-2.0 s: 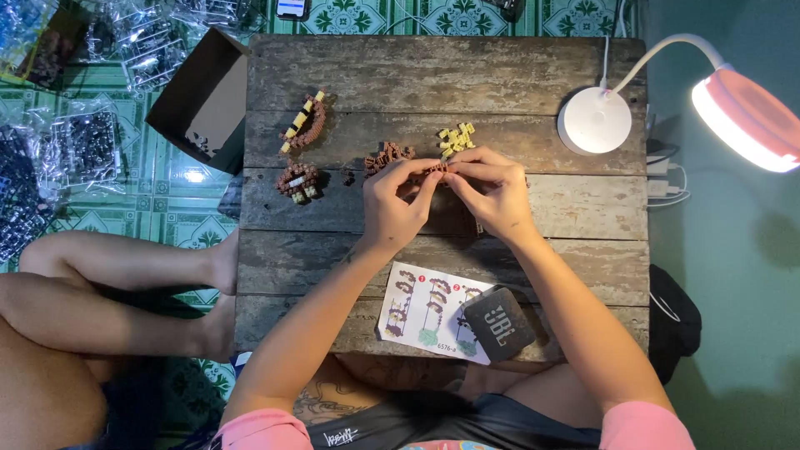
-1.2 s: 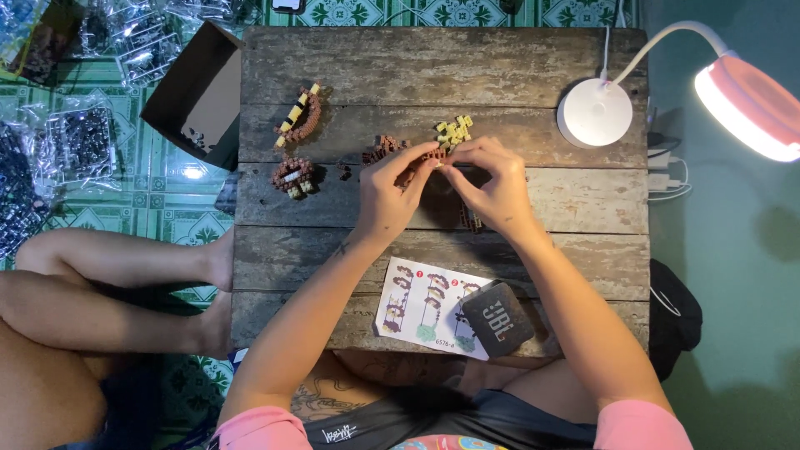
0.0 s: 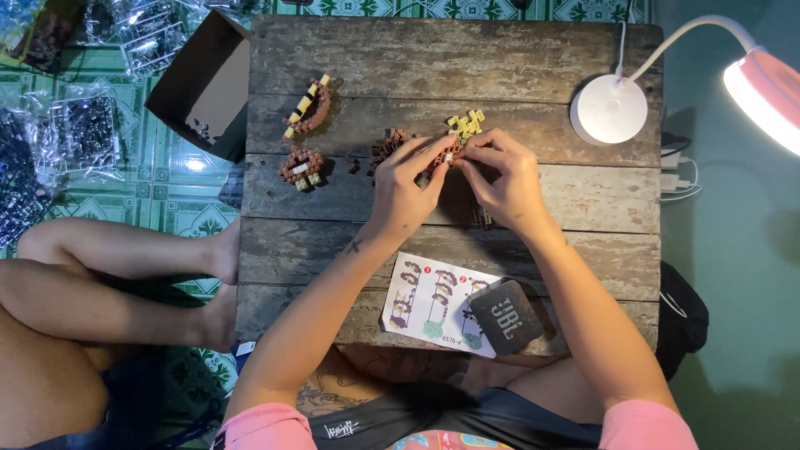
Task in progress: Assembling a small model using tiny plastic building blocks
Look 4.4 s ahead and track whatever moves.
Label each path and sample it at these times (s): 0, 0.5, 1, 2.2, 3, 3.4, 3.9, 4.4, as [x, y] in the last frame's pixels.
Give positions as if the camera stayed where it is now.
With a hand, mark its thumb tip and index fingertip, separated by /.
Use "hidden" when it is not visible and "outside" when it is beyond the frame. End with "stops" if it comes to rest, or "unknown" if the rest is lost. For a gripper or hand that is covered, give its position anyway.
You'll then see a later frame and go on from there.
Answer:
small brown block section: [444, 156] [448, 153] [445, 159] [416, 140] [431, 140] [450, 158] [436, 147] [447, 153]
small white block piece: [449, 157] hidden hidden [424, 136] [437, 143] [464, 142] [498, 141] [535, 141]
left hand: [445, 162]/[457, 133] [451, 158]/[461, 133] [439, 157]/[454, 145] [426, 142]/[425, 117] [430, 147]/[440, 116] [452, 165]/[464, 143] [438, 150]/[449, 131] [442, 158]/[448, 143]
right hand: [458, 157]/[457, 157] [468, 149]/[467, 133] [448, 163]/[451, 159] [431, 180]/[435, 176] [457, 150]/[454, 135] [462, 149]/[456, 142] [527, 135]/[533, 115] [452, 156]/[450, 150]

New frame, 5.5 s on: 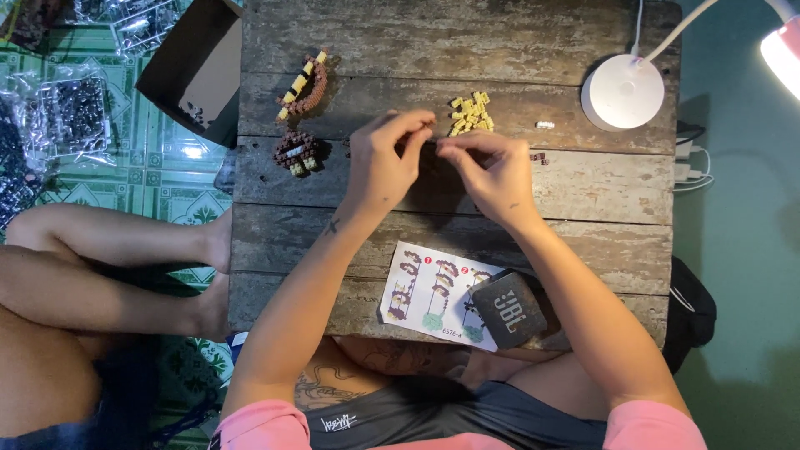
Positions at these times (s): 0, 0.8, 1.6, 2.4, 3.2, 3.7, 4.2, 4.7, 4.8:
small brown block section: [422, 127] [444, 131] [436, 122] [444, 131] [429, 119] [446, 132] hidden hidden hidden
left hand: [430, 128]/[433, 116] [442, 130]/[445, 113] [434, 121]/[439, 106] [440, 119]/[445, 117] [424, 116]/[431, 110] [443, 127]/[448, 123] [427, 115]/[434, 115] [420, 138]/[430, 138] [425, 138]/[436, 141]
right hand: [435, 146]/[436, 141] [454, 136]/[451, 127] [461, 133]/[461, 120] [444, 136]/[450, 118] [421, 164]/[423, 155] [448, 137]/[450, 134] [422, 162]/[422, 158] [547, 123]/[552, 113] [549, 124]/[548, 117]

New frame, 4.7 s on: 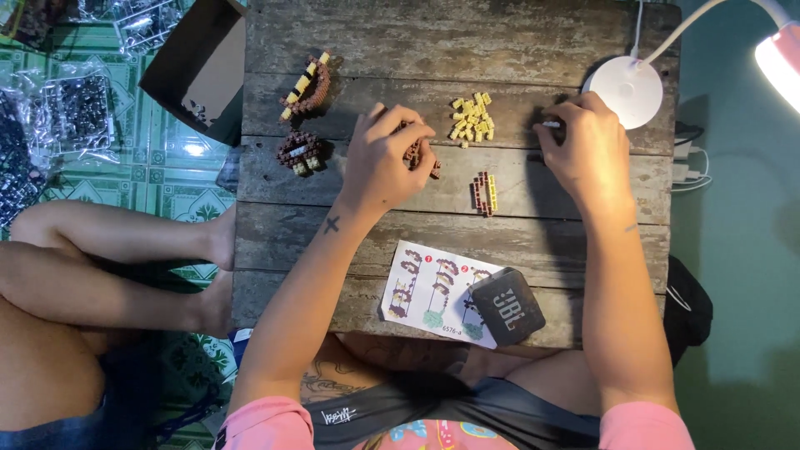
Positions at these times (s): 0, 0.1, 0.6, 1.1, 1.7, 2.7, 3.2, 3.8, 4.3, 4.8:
brown and yellow block strip: [484, 194] [484, 194] [484, 194] [484, 194] [484, 194] [484, 194] [484, 194] [481, 187] [467, 161] [461, 157]
small white block piece: [551, 124] [540, 127] [470, 148] [458, 142] [461, 145] [523, 128] [549, 121] stops
left hand: [420, 139]/[430, 140] [425, 140]/[436, 142] [464, 149]/[474, 138] [451, 143]/[453, 140] [454, 146]/[455, 145] [530, 120]/[536, 109] [497, 146]/[510, 132] [478, 207]/[473, 175] [460, 165]/[461, 149] [456, 154]/[453, 144]
right hand: [545, 125]/[551, 115] [547, 126]/[547, 119] [469, 156]/[476, 143] [455, 162]/[464, 150] [460, 148]/[459, 144] [553, 123]/[549, 120] [558, 123]/[550, 112] [489, 183]/[486, 175] [471, 160]/[470, 156] [461, 169]/[460, 154]

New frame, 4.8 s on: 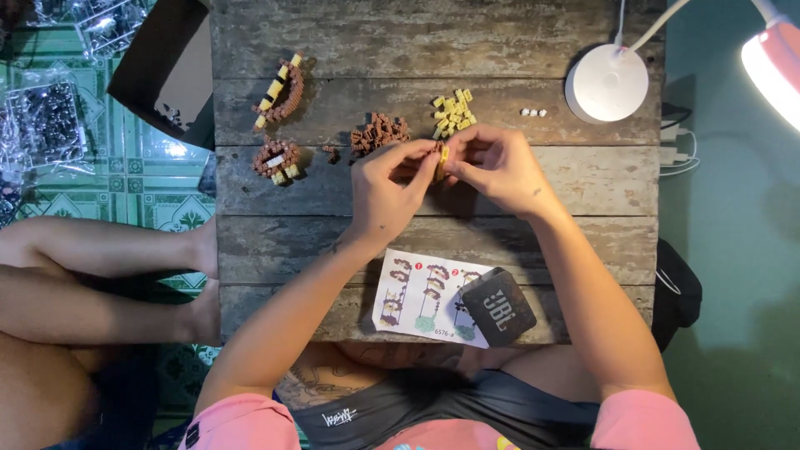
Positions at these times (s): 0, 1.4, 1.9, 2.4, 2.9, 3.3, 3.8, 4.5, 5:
brown and yellow block strip: [441, 161] [443, 152] [440, 169] [441, 152] [427, 161] [420, 159] [425, 158] [442, 153] hidden
left hand: [438, 153]/[435, 143] [437, 155]/[442, 128] [411, 138]/[424, 122] [434, 139]/[441, 132] [433, 141]/[438, 135] [425, 141]/[434, 130] [429, 142]/[433, 122] [439, 130]/[447, 128] [453, 106]/[453, 118]
right hand: [445, 167]/[443, 152] [444, 163]/[441, 151] [433, 160]/[434, 139] [444, 141]/[456, 126] [442, 144]/[445, 133] [441, 139]/[441, 136] [459, 144]/[455, 134] [449, 131]/[454, 125] [451, 143]/[451, 143]

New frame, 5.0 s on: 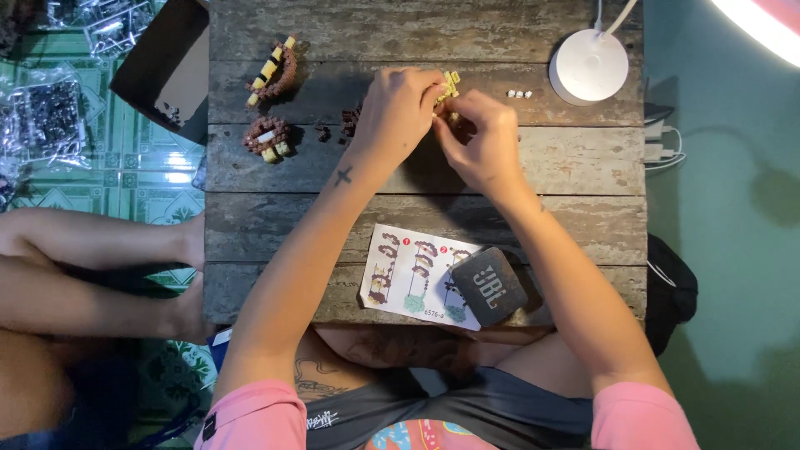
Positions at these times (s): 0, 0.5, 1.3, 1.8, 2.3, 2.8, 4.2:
left hand: [440, 86]/[441, 98] [400, 68]/[425, 55] [404, 120]/[416, 111] [375, 97]/[389, 75] [404, 115]/[411, 102] [381, 98]/[390, 86] [402, 120]/[414, 101]
right hand: [439, 119]/[439, 119] [446, 102]/[439, 80] [413, 125]/[415, 121] [396, 146]/[392, 139] [411, 117]/[415, 114] [434, 122]/[407, 116] [410, 122]/[416, 114]

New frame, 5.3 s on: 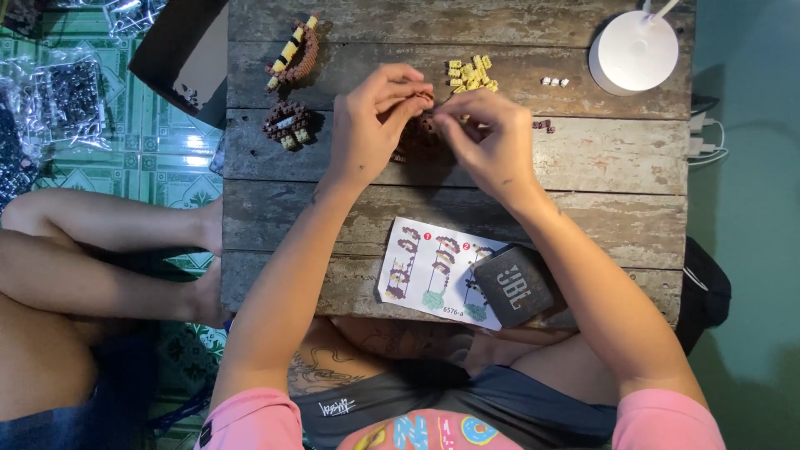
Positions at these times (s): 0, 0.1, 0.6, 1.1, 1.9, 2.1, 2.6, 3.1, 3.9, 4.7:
round brown block assembly with white and yellow bricks: [288, 124] [288, 124] [288, 124] [288, 124] [288, 124] [288, 124] [287, 127] [400, 102] [447, 98] [447, 120]
left hand: [428, 103]/[422, 79] [432, 111]/[429, 96] [435, 107]/[442, 104] [407, 112]/[420, 105] [303, 86]/[272, 75] [308, 68]/[268, 41] [313, 128]/[292, 102] [423, 111]/[420, 64] [466, 98]/[469, 64] [473, 101]/[470, 80]
right hand: [439, 117]/[434, 116] [445, 106]/[443, 92] [440, 113]/[444, 105] [421, 134]/[421, 123] [439, 109]/[443, 125] [437, 113]/[443, 129] [438, 114]/[443, 128] [446, 109]/[452, 79] [475, 92]/[512, 41] [476, 101]/[470, 69]

